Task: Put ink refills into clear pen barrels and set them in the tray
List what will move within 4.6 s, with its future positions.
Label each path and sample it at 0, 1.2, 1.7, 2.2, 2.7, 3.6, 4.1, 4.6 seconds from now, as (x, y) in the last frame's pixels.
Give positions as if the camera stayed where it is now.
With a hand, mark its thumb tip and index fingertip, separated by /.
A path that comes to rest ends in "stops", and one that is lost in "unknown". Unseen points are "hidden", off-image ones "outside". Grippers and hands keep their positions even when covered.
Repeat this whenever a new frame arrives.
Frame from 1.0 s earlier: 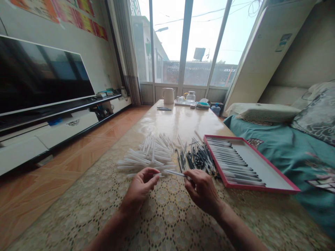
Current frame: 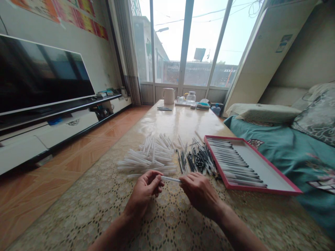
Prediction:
clear pen with black end: (174, 180) (177, 179) (243, 161) (241, 181) (248, 183) stops
clear pen barrel: hidden hidden hidden hidden hidden (166, 174) (154, 173) (155, 173)
left hand: (164, 176)/(164, 177) (169, 178)/(168, 172) (167, 175)/(166, 171) (169, 176)/(168, 174) (156, 171)/(153, 168) (169, 179)/(168, 172) (157, 172)/(157, 172) (158, 172)/(159, 172)
right hand: (182, 184)/(182, 188) (183, 181)/(184, 189) (239, 162)/(235, 160) (253, 183)/(246, 183) (196, 175)/(192, 175) (185, 177)/(184, 179) (182, 169)/(183, 168) unknown

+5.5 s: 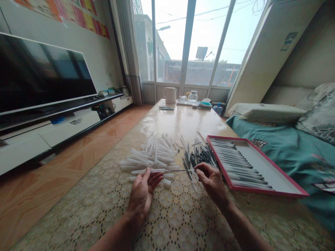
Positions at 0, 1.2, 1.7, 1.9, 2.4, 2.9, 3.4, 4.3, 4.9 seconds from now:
clear pen barrel: (149, 172) (161, 173) (163, 174) stops
small black pen end plug: hidden hidden (188, 168) (186, 173) (182, 176) (182, 177) stops
left hand: (151, 170)/(153, 171) (161, 174)/(161, 172) (164, 174)/(162, 172) (164, 174)/(163, 171) (165, 173)/(163, 171) (165, 173)/(164, 171) (167, 175)/(166, 173) stops
right hand: (196, 170)/(195, 173) (206, 170)/(205, 170) (190, 172)/(188, 170) (186, 174)/(187, 174) (182, 179)/(183, 178) (182, 179)/(183, 179) (182, 177)/(183, 180) (184, 177)/(185, 185) (184, 176)/(184, 186)

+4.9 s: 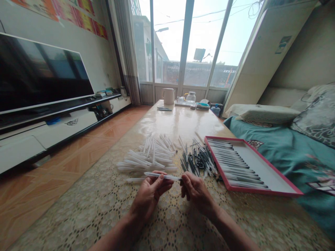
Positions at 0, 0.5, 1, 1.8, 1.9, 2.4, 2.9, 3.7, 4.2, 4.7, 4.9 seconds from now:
clear pen barrel: (162, 176) (162, 176) (162, 176) (161, 176) (164, 178) (181, 166) (183, 171) (173, 180) (174, 180) (173, 180) (172, 182)
small clear pen tip: hidden hidden hidden hidden hidden (160, 184) (160, 174) (161, 175) (163, 176) (163, 178) hidden
left hand: (165, 176)/(163, 175) (165, 175)/(163, 175) (165, 176)/(163, 175) (166, 177)/(166, 176) (169, 179)/(169, 178) (165, 186)/(170, 180) (162, 175)/(161, 174) (162, 173)/(160, 174) (165, 176)/(163, 178) (166, 176)/(165, 178) (165, 177)/(165, 180)
right hand: (182, 177)/(182, 188) (180, 179)/(180, 182) (180, 180)/(180, 186) (180, 179)/(178, 182) (178, 183)/(174, 180) (186, 175)/(183, 174) (187, 176)/(184, 177) (180, 185)/(181, 189) (181, 183)/(183, 188) (179, 184)/(179, 187) (179, 186)/(179, 191)

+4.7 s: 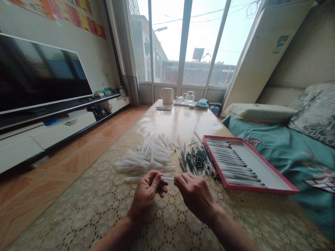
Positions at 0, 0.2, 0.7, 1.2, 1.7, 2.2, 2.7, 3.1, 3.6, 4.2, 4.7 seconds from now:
clear pen barrel: (170, 179) (170, 181) (174, 181) (234, 156) (239, 180) (247, 184) stops
clear pen barrel: hidden hidden hidden hidden hidden hidden (165, 171) (157, 177) (153, 175) (148, 173) (163, 181)
black ink refill: hidden hidden hidden hidden hidden hidden hidden hidden (193, 163) (176, 177) hidden
left hand: (164, 175)/(163, 178) (163, 176)/(163, 179) (165, 176)/(165, 173) (160, 173)/(159, 169) (158, 171)/(157, 168) (149, 168)/(147, 168) (157, 172)/(157, 174) (162, 174)/(163, 174) (159, 173)/(158, 173) (151, 170)/(151, 172) (166, 179)/(168, 178)
right hand: (177, 183)/(177, 185) (177, 185)/(177, 190) (179, 182)/(179, 189) (231, 157)/(228, 156) (245, 178)/(240, 176) (189, 175)/(185, 175) (181, 172)/(179, 173) (182, 173)/(182, 176) (196, 169)/(198, 170) (184, 181)/(180, 181) (187, 175)/(180, 173)

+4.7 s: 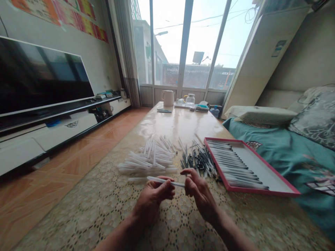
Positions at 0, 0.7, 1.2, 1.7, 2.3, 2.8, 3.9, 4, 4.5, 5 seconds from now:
clear pen barrel: (166, 182) (157, 176) (158, 175) (161, 177) (162, 178) stops
small black pen end plug: hidden hidden (195, 168) (182, 179) (181, 180) (182, 179) (182, 182) stops
left hand: (169, 180)/(170, 179) (159, 176)/(161, 174) (162, 176)/(163, 174) (165, 177)/(168, 176) (168, 178)/(170, 177) stops
right hand: (190, 176)/(183, 174) (203, 171)/(202, 171) (195, 170)/(195, 170) (181, 181)/(182, 180) (181, 180)/(182, 181) (182, 181)/(181, 183) (184, 180)/(183, 189) (183, 181)/(182, 185) (183, 181)/(184, 189) (183, 182)/(183, 188)

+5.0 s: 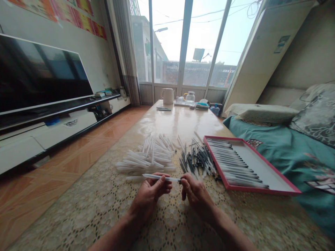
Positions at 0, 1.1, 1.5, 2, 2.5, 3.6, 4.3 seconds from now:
clear pen barrel: (161, 178) (162, 178) (169, 177) (182, 171) (176, 179) (175, 182) (174, 186)
small clear pen tip: hidden hidden hidden (158, 186) (159, 175) (163, 178) hidden
left hand: (167, 178)/(169, 177) (168, 179)/(169, 178) (168, 183)/(168, 177) (158, 187)/(163, 185) (159, 177)/(158, 173) (164, 178)/(163, 179) (166, 180)/(165, 180)
right hand: (181, 181)/(181, 187) (182, 182)/(182, 192) (180, 184)/(176, 184) (189, 179)/(186, 182) (183, 185)/(182, 187) (181, 187)/(181, 188) (178, 189)/(179, 199)

